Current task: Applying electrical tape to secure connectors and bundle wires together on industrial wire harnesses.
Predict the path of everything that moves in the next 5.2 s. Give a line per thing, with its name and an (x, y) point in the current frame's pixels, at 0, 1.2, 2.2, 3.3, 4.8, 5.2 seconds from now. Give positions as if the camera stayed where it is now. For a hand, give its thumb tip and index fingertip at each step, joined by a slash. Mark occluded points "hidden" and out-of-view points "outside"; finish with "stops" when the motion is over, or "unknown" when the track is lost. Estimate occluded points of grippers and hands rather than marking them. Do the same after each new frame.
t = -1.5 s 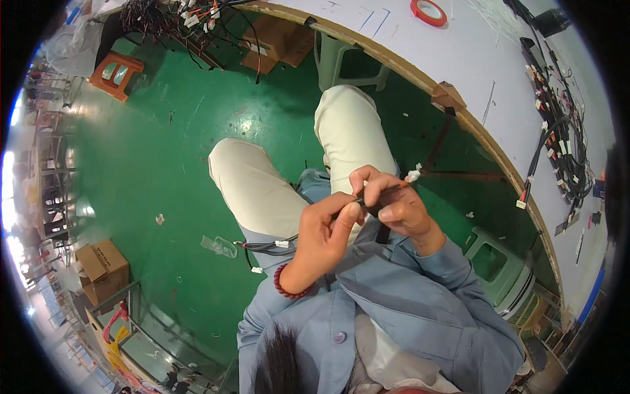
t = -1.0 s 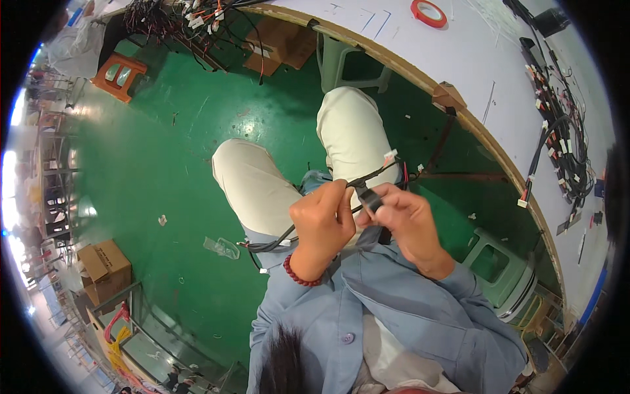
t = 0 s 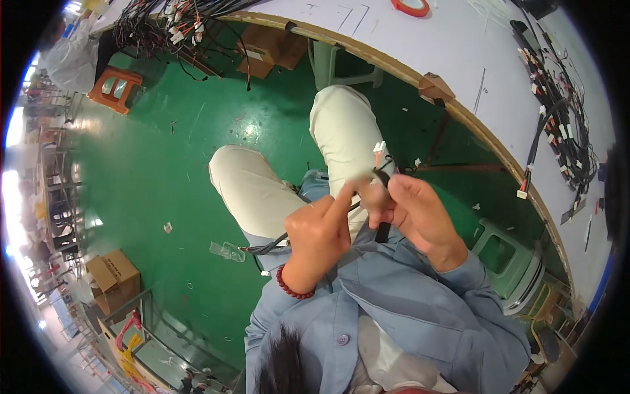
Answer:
black electrical tape roll: (375, 189) (381, 192) (361, 181) hidden hidden hidden
black wire harness with small connectors: (350, 207) (353, 203) (356, 203) (331, 208) (330, 238) (341, 217)
left hand: (341, 204)/(347, 194) (349, 209)/(356, 191) (355, 204)/(361, 216) (315, 182)/(313, 181) (348, 194)/(337, 151) (370, 164)/(360, 140)
right hand: (395, 182)/(371, 192) (378, 200)/(378, 214) (369, 208)/(345, 162) (394, 195)/(387, 202) unknown

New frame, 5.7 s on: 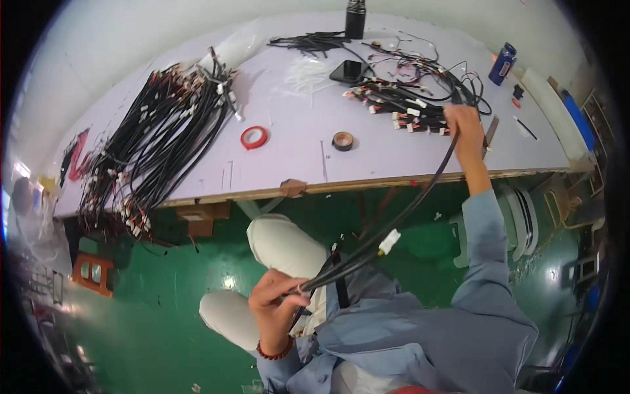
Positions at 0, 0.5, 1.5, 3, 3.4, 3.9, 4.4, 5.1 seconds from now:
black wire harness with wide connector: (404, 215) (386, 195) (332, 311) (301, 297) (302, 293) (296, 293) (307, 298) (313, 311)
left hand: (312, 292)/(304, 279) (309, 270)/(308, 263) (210, 290)/(208, 278) (276, 290)/(250, 280) (272, 283)/(250, 279) (265, 279)/(253, 277) (283, 293)/(272, 276) (265, 292)/(261, 275)
right hand: (453, 119)/(451, 116) (467, 65)/(466, 65) (432, 229)/(417, 208) (279, 286)/(276, 283) (275, 275)/(273, 276) (278, 285)/(272, 276) (276, 281)/(272, 272) (339, 147)/(336, 131)

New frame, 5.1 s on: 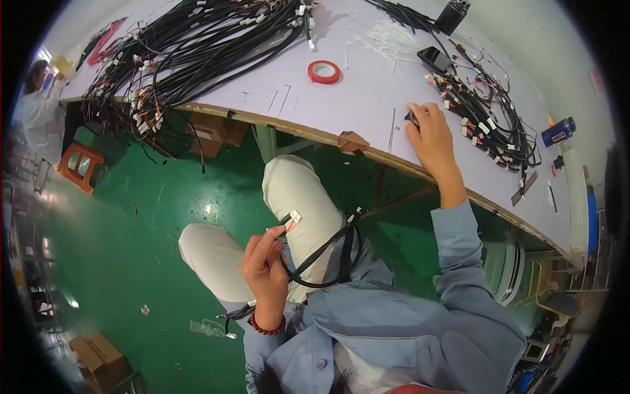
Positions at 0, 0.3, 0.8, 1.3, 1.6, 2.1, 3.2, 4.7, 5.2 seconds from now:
black electrical tape roll: (412, 118) (362, 202) (314, 245) (313, 240) (315, 244) (313, 248) (312, 261) (329, 272) (321, 271)
black wire harness with wide connector: (320, 285) (323, 290) (319, 298) (321, 297) (318, 286) (312, 296) (307, 292) (317, 291) (319, 294)
left hand: (276, 247)/(280, 228) (284, 249)/(281, 229) (299, 261)/(294, 243) (300, 260)/(295, 243) (291, 256)/(283, 240) (285, 261)/(292, 254) (283, 277)/(287, 269) (318, 295)/(311, 282) (305, 287)/(298, 272)
right hand: (410, 126)/(413, 109) (364, 200)/(357, 199) (320, 243)/(310, 247) (316, 250)/(321, 229) (323, 249)/(322, 239) (319, 261)/(324, 250) (311, 282)/(319, 264) (335, 269)/(318, 265) (323, 264)/(322, 264)

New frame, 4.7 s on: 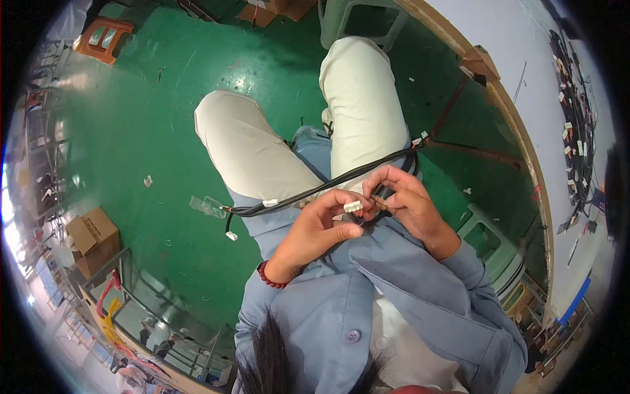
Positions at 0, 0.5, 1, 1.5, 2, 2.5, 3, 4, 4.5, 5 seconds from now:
black electrical tape roll: (382, 200) (378, 197) (367, 188) (367, 189) (370, 197) (364, 203) (369, 201) (362, 212) (360, 204) (361, 199)
black wire harness with wide connector: (360, 219) (363, 225) (354, 230) (347, 236) (340, 239) (334, 231) (328, 234) (328, 245) (347, 218) (347, 217)
left hand: (361, 227)/(358, 205) (349, 210)/(347, 186) (340, 203)/(338, 181) (334, 204)/(334, 180) (338, 209)/(342, 188) (329, 200)/(335, 181) (322, 196)/(317, 171) (334, 211)/(337, 189) (338, 208)/(340, 188) (346, 188)/(345, 183)
right hand: (391, 199)/(371, 184) (382, 189)/(381, 188) (372, 194)/(347, 170) (372, 209)/(360, 167) (378, 221)/(350, 179) (377, 230)/(345, 189) (384, 215)/(362, 176) (376, 231)/(345, 195) (356, 218)/(347, 192) (357, 209)/(352, 193)

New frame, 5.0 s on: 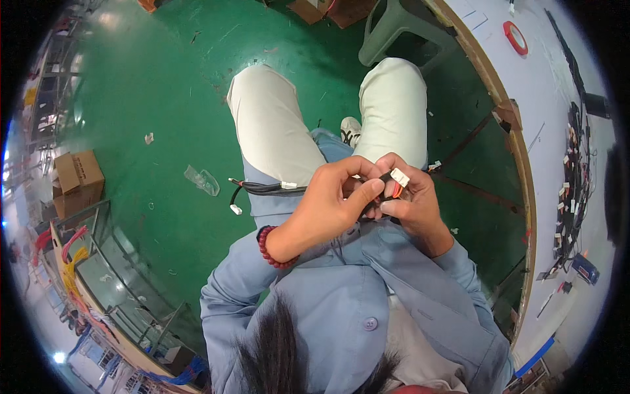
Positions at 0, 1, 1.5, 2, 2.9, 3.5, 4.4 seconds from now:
black electrical tape roll: (388, 200) (390, 184) (393, 187) (390, 174) (392, 177) (391, 160) hidden
black wire harness with wide connector: (372, 213) (372, 210) (366, 218) (364, 215) (361, 206) (362, 203) (377, 217)
left hand: (380, 185)/(378, 181) (365, 190)/(376, 168) (374, 186)/(381, 161) (368, 185)/(367, 169) (365, 161)/(355, 147) (353, 153)/(337, 143) (366, 151)/(353, 139)
right hand: (382, 208)/(381, 192) (382, 190)/(382, 171) (384, 189)/(379, 169) (390, 189)/(390, 159) (399, 194)/(410, 192) (376, 155)/(368, 152) (488, 140)/(489, 131)

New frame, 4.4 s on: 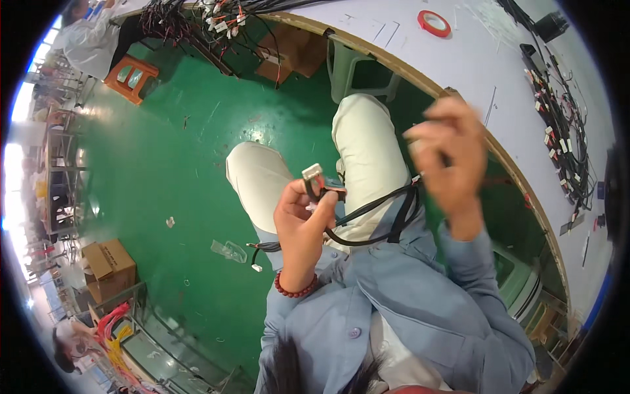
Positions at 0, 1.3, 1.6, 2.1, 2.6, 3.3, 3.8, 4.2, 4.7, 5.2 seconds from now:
black wire harness with wide connector: (354, 243) (358, 248) (358, 249) (359, 251) (360, 250) (370, 238) (366, 254) (355, 266) stops
left hand: (328, 194)/(315, 189) (374, 215)/(370, 201) (372, 223)/(373, 209) (364, 218)/(373, 209) (369, 230)/(369, 214) (362, 228)/(365, 223) (369, 229)/(368, 214) (354, 218)/(361, 213) (350, 220)/(360, 216) (351, 216)/(359, 209)
right hand: (426, 141)/(422, 133) (382, 203)/(373, 205) (384, 213)/(380, 214) (386, 222)/(385, 216) (382, 229)/(389, 216) (373, 224)/(381, 196) (387, 218)/(364, 190) (379, 229)/(368, 205) (374, 231)/(377, 224) (378, 218)/(379, 219)

